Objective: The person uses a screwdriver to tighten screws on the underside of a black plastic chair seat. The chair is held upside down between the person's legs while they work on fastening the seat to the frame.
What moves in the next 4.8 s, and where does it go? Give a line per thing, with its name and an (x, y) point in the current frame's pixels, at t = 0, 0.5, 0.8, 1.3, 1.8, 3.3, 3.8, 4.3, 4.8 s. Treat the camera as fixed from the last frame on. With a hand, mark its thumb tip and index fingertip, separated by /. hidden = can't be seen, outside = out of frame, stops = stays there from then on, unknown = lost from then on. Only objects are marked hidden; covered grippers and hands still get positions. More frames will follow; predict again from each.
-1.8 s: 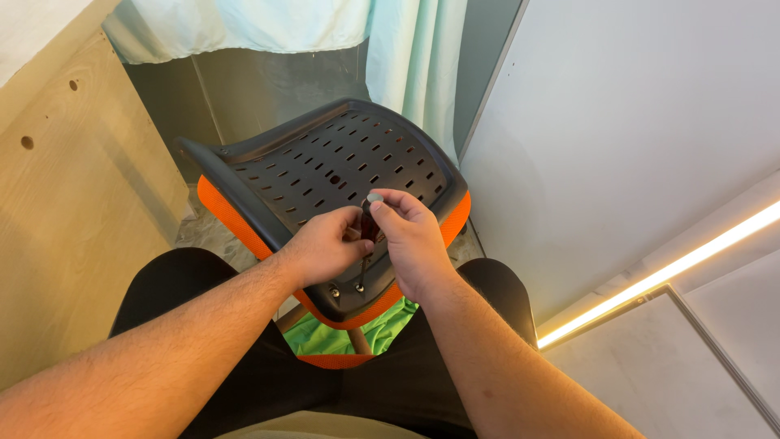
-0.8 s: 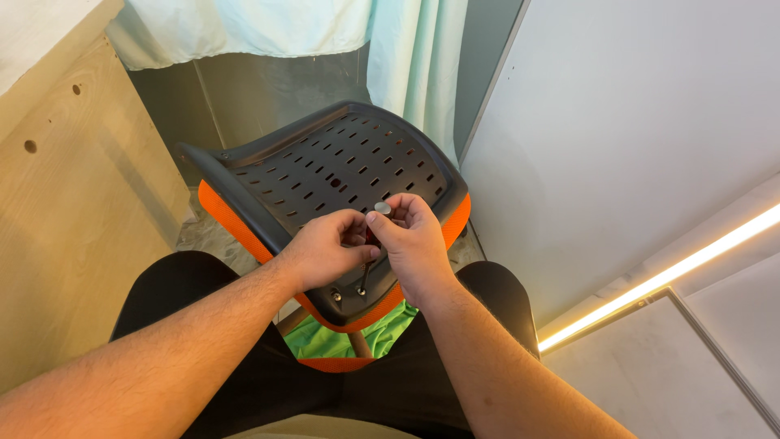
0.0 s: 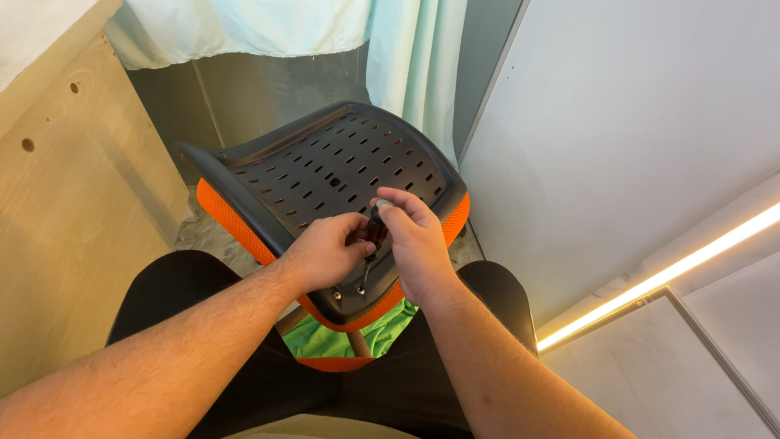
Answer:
red-handled screwdriver: (374, 235) (371, 235) (371, 235) (373, 238) (372, 231) (308, 242) (341, 256) (331, 241) (301, 235)
left hand: (375, 247)/(377, 234) (378, 253)/(375, 226) (372, 245)/(374, 236) (371, 247)/(374, 240) (376, 252)/(372, 234) (274, 261)/(280, 223) (333, 270)/(337, 246) (283, 258)/(292, 216) (252, 257)/(243, 200)
right hand: (382, 207)/(379, 197) (375, 209)/(375, 202) (376, 217)/(364, 193) (372, 214)/(377, 201) (372, 228)/(375, 212) (311, 257)/(303, 227) (346, 262)/(336, 244) (336, 252)/(316, 217) (306, 255)/(288, 224)

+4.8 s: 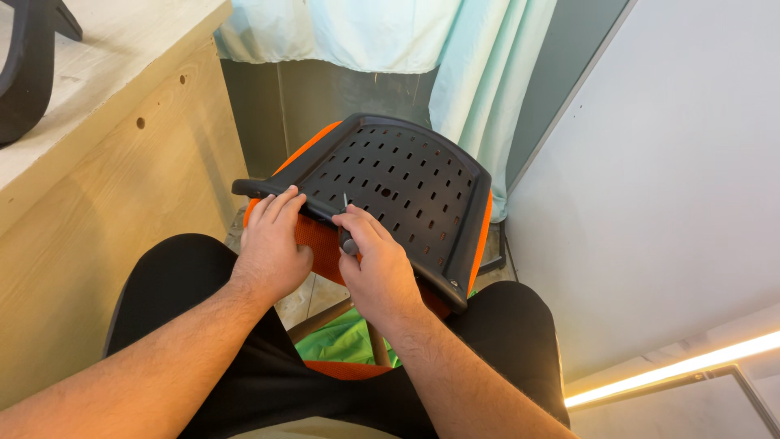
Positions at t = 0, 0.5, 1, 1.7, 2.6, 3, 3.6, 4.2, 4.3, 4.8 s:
red-handled screwdriver: (347, 235) (396, 241) (365, 242) (383, 231) (401, 243) (394, 238) stops
black perforated chair seat with orange cushion: (383, 194) (383, 192) (382, 193) (364, 198) (359, 203) (355, 207) (351, 209) stops
left hand: (299, 248)/(299, 196) (329, 241)/(322, 221) (318, 238)/(293, 235) (305, 249)/(298, 256) (334, 290)/(328, 287) (344, 320)/(351, 293) (346, 320)/(351, 295) (345, 323)/(350, 297) (346, 323)/(350, 297) (356, 300)/(356, 288)
right hand: (348, 254)/(337, 223) (398, 249)/(391, 221) (369, 251)/(356, 222) (381, 244)/(378, 216) (396, 251)/(397, 227) (382, 232)/(400, 225) (373, 229)/(390, 224) (377, 230)/(394, 224) (378, 229)/(396, 222) (375, 229)/(398, 217)

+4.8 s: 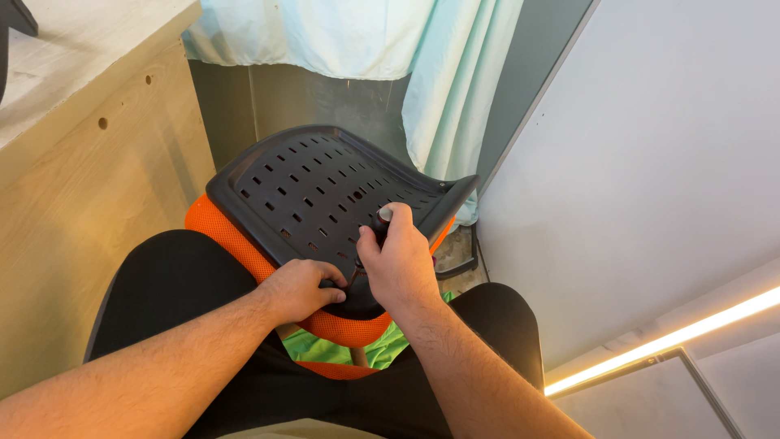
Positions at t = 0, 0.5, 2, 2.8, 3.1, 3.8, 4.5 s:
red-handled screwdriver: (377, 234) (365, 230) (358, 225) (358, 230) (357, 230) (359, 241) (364, 244)
left hand: (342, 299)/(342, 288) (348, 295)/(346, 295) (353, 291)/(346, 292) (356, 292)/(345, 294) (356, 292)/(341, 297) (356, 259)/(366, 252) (364, 266)/(368, 253)
right hand: (363, 228)/(384, 218) (350, 229)/(371, 212) (353, 227)/(351, 191) (351, 222)/(346, 195) (360, 221)/(348, 194) (369, 205)/(355, 197) (376, 205)/(369, 203)

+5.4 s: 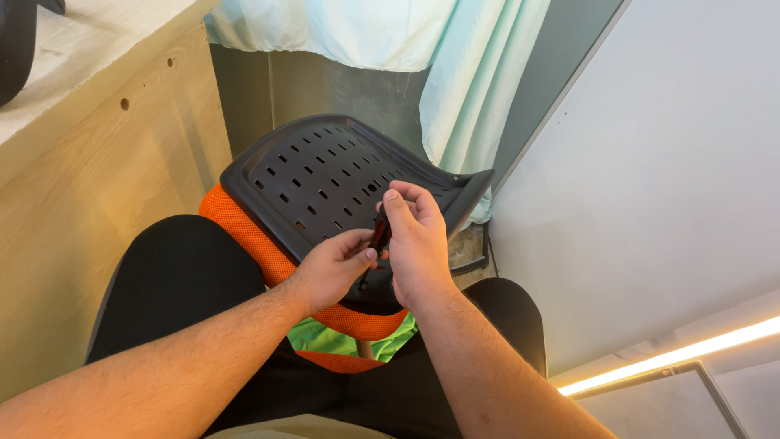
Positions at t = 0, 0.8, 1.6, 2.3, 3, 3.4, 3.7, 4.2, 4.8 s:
left hand: (376, 250)/(386, 239) (359, 288)/(361, 278) (356, 290)/(354, 283) (359, 290)/(357, 284) (354, 291)/(352, 284) (352, 290)/(350, 285) (354, 289)/(355, 283) (358, 290)/(360, 282) (358, 287)/(363, 279)
right hand: (397, 193)/(387, 192) (376, 198)/(372, 188) (382, 196)/(372, 181) (378, 194)/(368, 181) (377, 200)/(370, 188) (379, 202)/(373, 187) (377, 203)/(369, 189) (379, 195)/(367, 181) (383, 194)/(371, 177)

